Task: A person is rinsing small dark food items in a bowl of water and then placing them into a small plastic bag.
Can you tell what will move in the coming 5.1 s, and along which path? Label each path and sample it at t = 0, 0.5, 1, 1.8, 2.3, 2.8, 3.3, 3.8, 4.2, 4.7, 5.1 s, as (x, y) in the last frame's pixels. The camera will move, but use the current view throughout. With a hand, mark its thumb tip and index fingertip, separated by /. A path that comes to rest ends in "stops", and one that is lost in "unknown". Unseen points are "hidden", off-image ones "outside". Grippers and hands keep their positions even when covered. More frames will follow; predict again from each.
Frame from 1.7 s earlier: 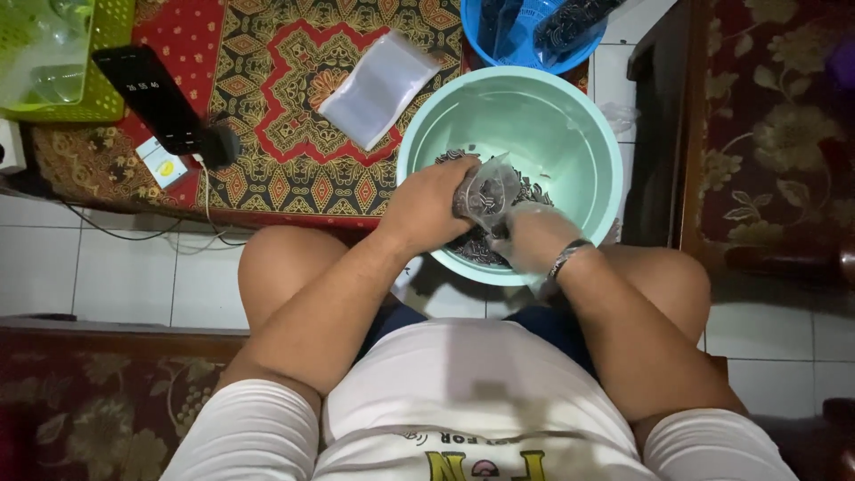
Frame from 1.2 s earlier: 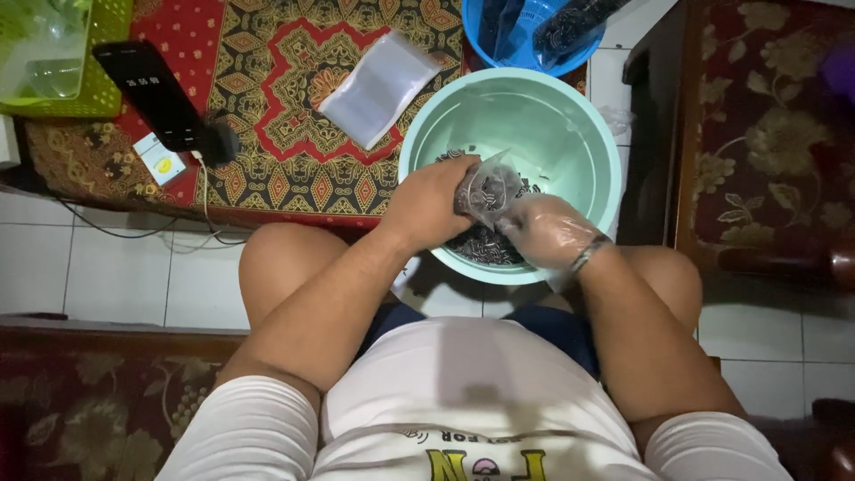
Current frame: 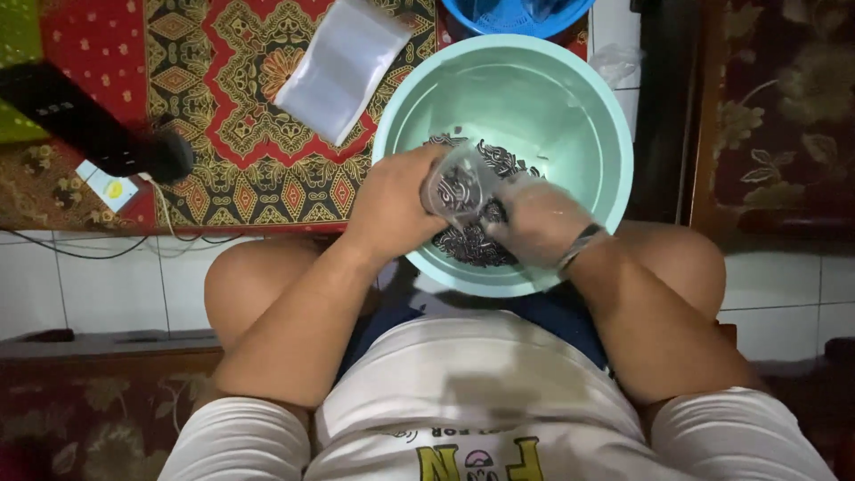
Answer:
small clear plastic bag of dark striped snacks: (458, 187) (461, 185) (476, 202) (447, 203) (460, 213) (467, 209) (470, 210) (474, 205) (477, 203) (471, 205) (454, 200)
left hand: (462, 210)/(460, 157) (457, 208)/(458, 153) (460, 228)/(458, 161) (450, 234)/(445, 170) (452, 241)/(446, 172) (459, 239)/(452, 173) (456, 236)/(454, 177) (464, 231)/(460, 170) (464, 226)/(466, 173) (465, 225)/(465, 162) (469, 223)/(454, 168)
right hand: (485, 223)/(486, 197) (480, 203)/(485, 213) (510, 187)/(512, 189) (461, 169)/(469, 162) (507, 200)/(507, 190) (508, 208)/(489, 196) (488, 240)/(503, 219) (492, 223)/(498, 223) (522, 199)/(524, 199) (524, 187)/(523, 182) (485, 242)/(487, 220)

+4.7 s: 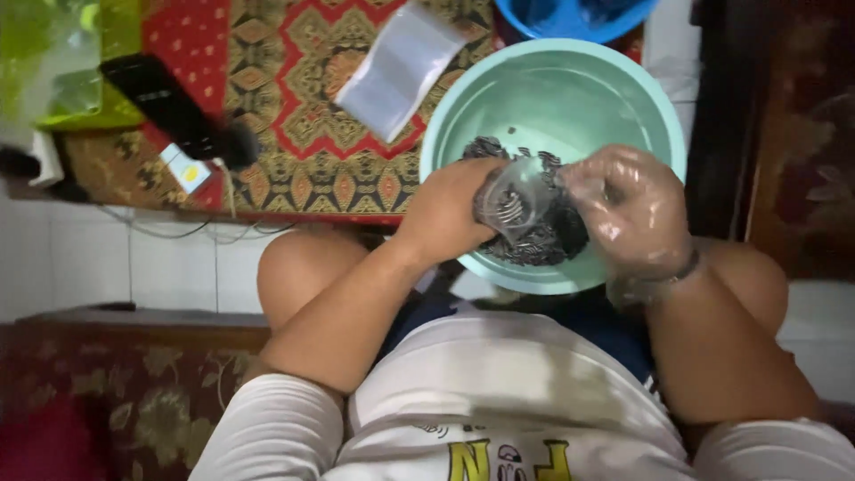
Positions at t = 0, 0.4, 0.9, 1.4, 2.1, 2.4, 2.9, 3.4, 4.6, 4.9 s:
small clear plastic bag of dark striped snacks: (512, 202) (495, 196) (505, 201) (512, 211) (515, 206) (524, 208) (516, 199) (507, 199) (507, 210) (498, 214)
left hand: (505, 221)/(508, 160) (509, 219)/(497, 165) (512, 226)/(505, 175) (510, 236)/(516, 179) (511, 231)/(511, 171) (508, 233)/(513, 171) (504, 228)/(503, 161) (503, 226)/(492, 160) (504, 244)/(497, 181) (500, 243)/(495, 184)
right hand: (566, 184)/(565, 179) (522, 241)/(525, 221) (537, 205)/(533, 215) (572, 182)/(574, 185) (540, 215)/(542, 207) (561, 221)/(569, 216) (562, 188)/(553, 183) (524, 243)/(531, 234) (572, 190)/(571, 193) (520, 237)/(529, 228)

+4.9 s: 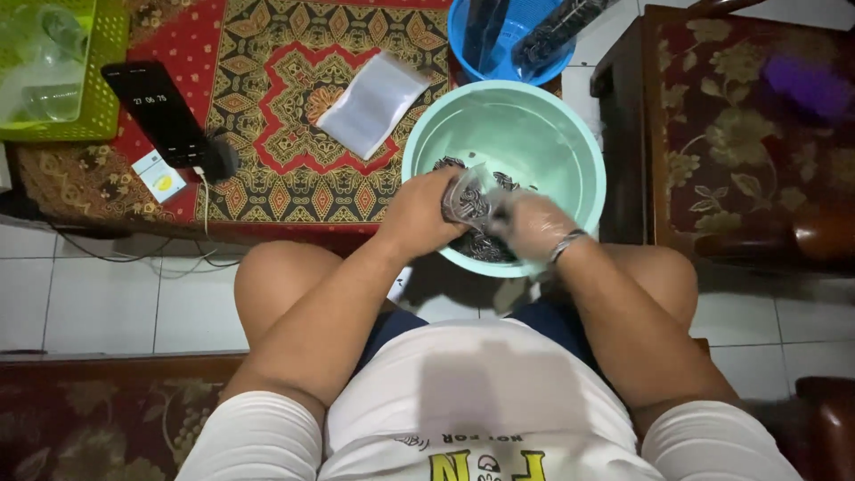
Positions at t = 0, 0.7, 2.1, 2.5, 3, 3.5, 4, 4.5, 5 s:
small clear plastic bag of dark striped snacks: (469, 199) (475, 195) (459, 164) (464, 182) (465, 201) (466, 200) (468, 196) stops
left hand: (473, 222)/(466, 176) (469, 215)/(472, 166) (463, 185)/(457, 139) (464, 204)/(458, 151) (470, 221)/(465, 176) (465, 224)/(460, 173) (466, 221)/(466, 171) (471, 213)/(471, 165) (469, 207)/(467, 165)
right hand: (485, 226)/(491, 222) (539, 197)/(534, 187) (487, 205)/(499, 200) (512, 220)/(509, 211) (510, 177)/(503, 167) (498, 242)/(513, 235) (501, 216)/(501, 212) (525, 166)/(527, 160) (486, 226)/(480, 209)

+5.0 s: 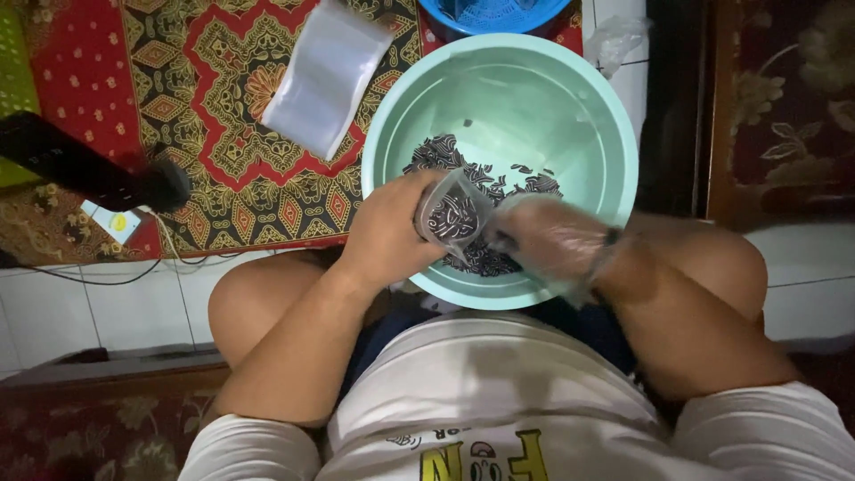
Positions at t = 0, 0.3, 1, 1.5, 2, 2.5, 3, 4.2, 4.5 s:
right hand: (476, 262)/(467, 239) (501, 254)/(498, 239) (489, 250)/(498, 233) (505, 241)/(502, 223) (491, 234)/(487, 212) (484, 241)/(496, 248) (492, 251)/(492, 244) (487, 233)/(495, 233) (523, 207)/(518, 203)

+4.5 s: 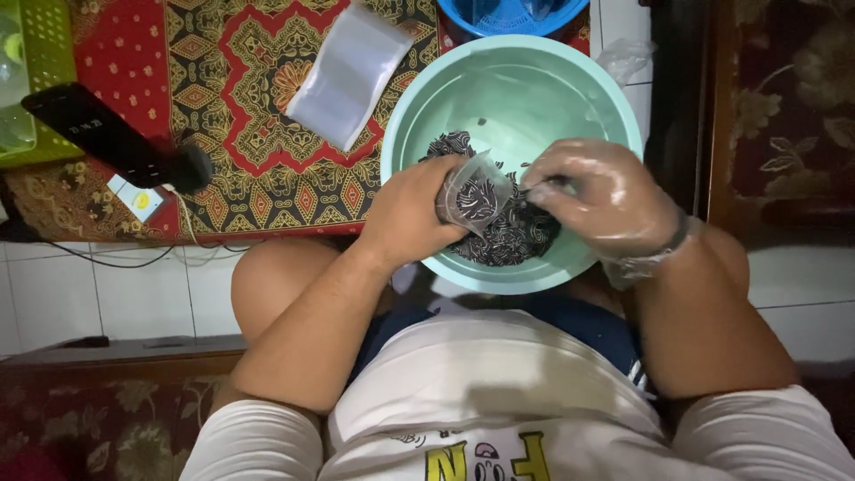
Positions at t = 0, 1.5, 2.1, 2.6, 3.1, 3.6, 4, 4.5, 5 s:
right hand: (530, 187)/(525, 183) (499, 237)/(509, 248) (500, 213)/(501, 206) (507, 190)/(508, 189) (495, 245)/(516, 251) (486, 245)/(502, 251) (487, 243)/(507, 242) (483, 244)/(504, 243) (482, 237)/(508, 242)

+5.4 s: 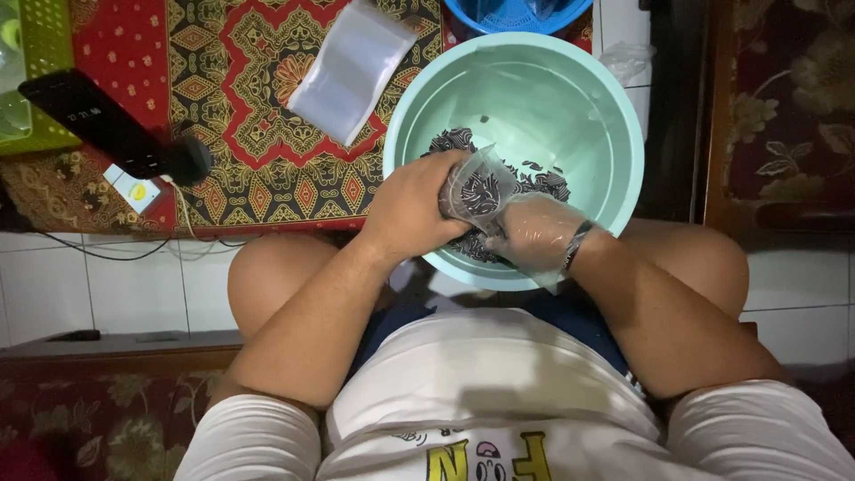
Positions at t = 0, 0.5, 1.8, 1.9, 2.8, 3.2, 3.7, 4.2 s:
right hand: (483, 233)/(509, 240) (482, 236)/(513, 239) (476, 231)/(507, 236) (480, 235)/(509, 238) (484, 235)/(508, 238) (483, 241)/(500, 244) (490, 229)/(512, 234) (536, 198)/(537, 194)

